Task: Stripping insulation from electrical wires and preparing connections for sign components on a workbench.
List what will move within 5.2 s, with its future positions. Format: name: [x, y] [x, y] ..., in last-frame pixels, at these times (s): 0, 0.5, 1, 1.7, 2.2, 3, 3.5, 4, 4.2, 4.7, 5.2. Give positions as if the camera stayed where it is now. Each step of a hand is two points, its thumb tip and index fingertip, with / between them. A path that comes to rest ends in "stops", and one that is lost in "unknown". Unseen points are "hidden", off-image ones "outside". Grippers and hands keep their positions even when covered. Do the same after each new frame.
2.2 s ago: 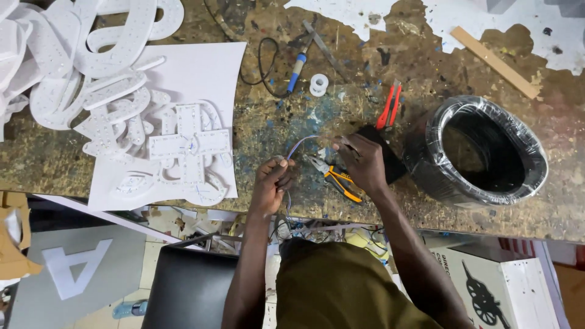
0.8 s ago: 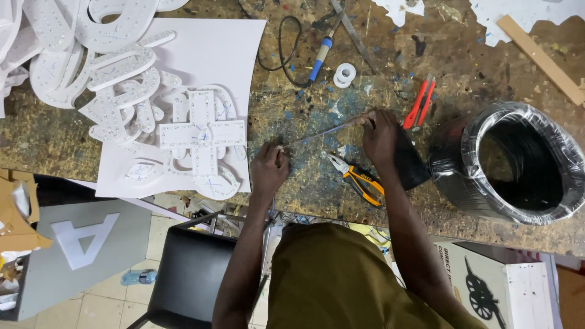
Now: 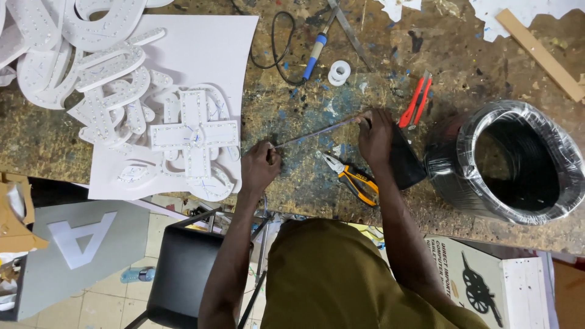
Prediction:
orange and black pliers: [348, 176] [348, 176] [345, 172] [360, 162] [315, 170] [306, 157] [310, 153] [309, 156] [304, 158] [303, 159] [317, 166]
blue and brown electrical wires: [313, 134] [302, 144] [302, 142] [300, 139] [305, 129] [318, 138] [317, 140] [319, 143] [334, 152] [306, 141] [271, 170]
left hand: [273, 151]/[272, 149] [274, 149]/[272, 151] [276, 146]/[273, 148] [274, 150]/[270, 157] [286, 144]/[286, 153] [293, 158]/[292, 158] [294, 157]/[294, 161] [294, 155]/[291, 168] [292, 155]/[292, 165] [290, 161]/[285, 165] [273, 138]/[277, 144]
right hand: [357, 116]/[361, 120] [354, 114]/[354, 115] [339, 194]/[357, 164] [358, 156]/[355, 149] [313, 176]/[316, 162] [302, 167]/[302, 154] [301, 160]/[305, 155] [306, 158]/[306, 145] [303, 159]/[297, 137] [305, 165]/[301, 151] [335, 168]/[319, 150]

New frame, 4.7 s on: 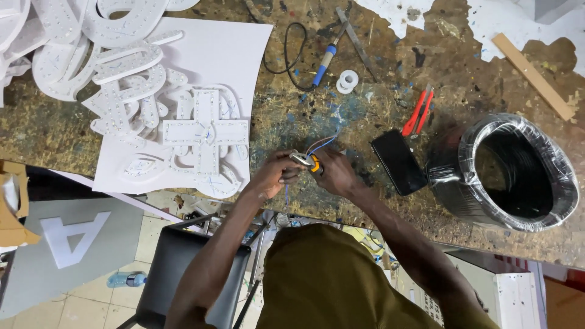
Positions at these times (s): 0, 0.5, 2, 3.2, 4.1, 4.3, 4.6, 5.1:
orange and black pliers: [312, 164] [325, 171] [343, 145] [378, 139] [344, 123] [359, 122] [397, 124] [437, 133]
blue and brown electrical wires: [319, 145] [283, 172] [319, 157] [317, 160] [297, 141] [310, 134] [338, 140] [378, 149]
left hand: [302, 164]/[298, 167] [287, 142]/[290, 147] [315, 154]/[310, 169] [287, 169]/[291, 181] [286, 111]/[297, 114] [300, 113]/[310, 116] [336, 133]/[342, 135] [370, 147]/[375, 151]
right hand: [314, 170]/[310, 156] [342, 174]/[327, 157] [324, 152]/[327, 137] [359, 133]/[366, 128] [320, 120]/[328, 110] [333, 115]/[345, 105] [365, 117]/[383, 107] [405, 128]/[420, 116]

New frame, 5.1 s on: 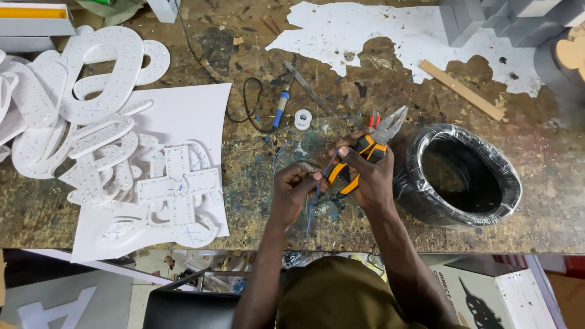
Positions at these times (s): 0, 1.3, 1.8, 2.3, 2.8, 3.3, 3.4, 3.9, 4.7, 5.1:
orange and black pliers: [370, 149] [349, 156] [347, 151] [348, 158] [363, 180] [265, 223] [264, 214] [328, 162] [337, 164] [336, 163]
blue and brown electrical wires: [325, 172] [294, 178] [269, 189] [269, 191] [277, 221] [161, 274] [142, 262] [260, 183] [282, 184] [281, 185]
left hand: [318, 171]/[324, 174] [269, 191]/[277, 205] [245, 210]/[238, 225] [241, 206]/[237, 229] [243, 242]/[250, 244] [61, 327]/[71, 304] [33, 321]/[48, 294] [227, 196]/[227, 204] [255, 198]/[260, 192] [255, 197]/[255, 200]
right hand: [343, 150]/[353, 138] [326, 153]/[340, 146] [322, 150]/[342, 136] [325, 152]/[340, 141] [335, 187]/[343, 172] [237, 238]/[246, 216] [237, 228]/[247, 203] [310, 163]/[319, 154] [322, 159]/[332, 146] [321, 162]/[327, 152]

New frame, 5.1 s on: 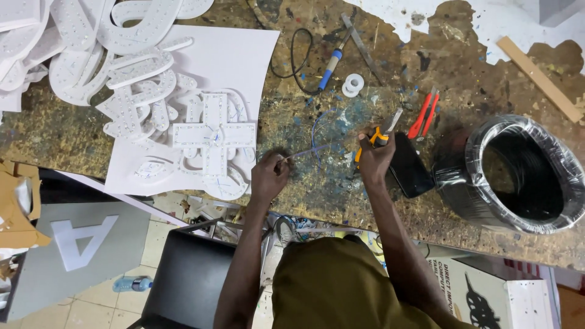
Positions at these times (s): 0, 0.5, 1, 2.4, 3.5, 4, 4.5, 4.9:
orange and black pliers: [378, 137] [377, 137] [380, 134] [309, 167] [324, 152] [328, 160] [345, 162] [342, 154]
blue and brown electrical wires: [315, 150] [317, 149] [314, 151] [322, 155] [328, 152] [352, 167] [366, 165] [372, 142]
left hand: [287, 159]/[286, 161] [287, 160]/[286, 157] [286, 158]/[285, 168] [295, 164]/[296, 169] [306, 151]/[303, 170] [316, 158]/[326, 153] [337, 155]/[327, 158] [333, 149]/[331, 154]
right hand: [362, 133]/[372, 124] [361, 134]/[374, 119] [363, 132]/[378, 119] [306, 182]/[308, 171] [316, 157]/[316, 153] [333, 163]/[322, 135] [342, 165]/[341, 148] [335, 168]/[342, 155]

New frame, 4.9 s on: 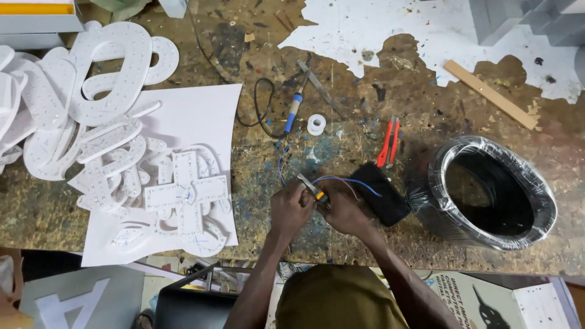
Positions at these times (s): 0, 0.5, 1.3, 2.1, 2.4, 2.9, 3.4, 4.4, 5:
orange and black pliers: [317, 193] [314, 203] [323, 201] [365, 160] [367, 159] [358, 160] [358, 167] [300, 210] [298, 211]
blue and brown electrical wires: [342, 179] [282, 192] [302, 212] [301, 183] [305, 187] [302, 186] [303, 187] [306, 182] [303, 214]
left hand: [306, 191]/[304, 196] [282, 184]/[287, 195] [301, 209]/[301, 192] [263, 205]/[265, 205] [275, 208]/[281, 207] [272, 209]/[277, 212] [269, 206]/[271, 210] [276, 199]/[280, 186] [280, 226]/[274, 190]
right hand: [312, 208]/[317, 194] [336, 207]/[317, 192] [303, 210]/[304, 193] [349, 160]/[359, 145] [349, 158]/[358, 145] [343, 160]/[352, 146] [344, 165]/[352, 157] [298, 219]/[297, 193] [292, 225]/[289, 206]

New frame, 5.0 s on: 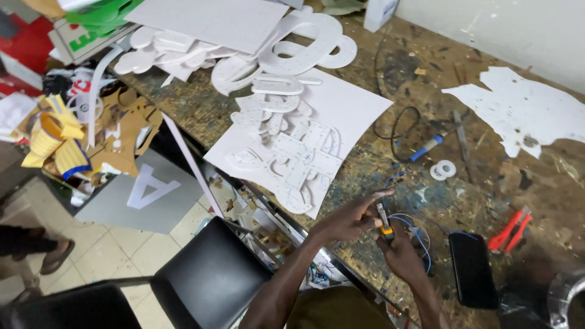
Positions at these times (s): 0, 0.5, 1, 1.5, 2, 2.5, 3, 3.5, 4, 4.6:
orange and black pliers: [386, 227] [397, 228] [387, 227] [394, 227] [395, 232] [399, 233] [406, 245] [423, 245] [488, 230] [492, 227]
blue and brown electrical wires: [409, 225] [418, 230] [411, 227] [413, 252] [412, 257] [359, 204] [380, 216] [398, 241] [411, 210] [411, 214]
left hand: [381, 222]/[394, 190] [393, 221]/[398, 193] [380, 217]/[381, 214] [383, 226]/[383, 234] [386, 220]/[384, 224] [364, 195]/[361, 206] [382, 210]/[386, 215] [400, 237]/[411, 219] [369, 204]/[372, 207] [365, 209]/[368, 215]
right hand: [375, 233]/[378, 217] [382, 223]/[385, 234] [379, 225]/[381, 226] [390, 222]/[392, 201] [386, 241]/[388, 232] [410, 246]/[401, 221] [413, 255]/[406, 234] [400, 241]/[409, 234] [466, 219]/[487, 215] [470, 214]/[486, 211]

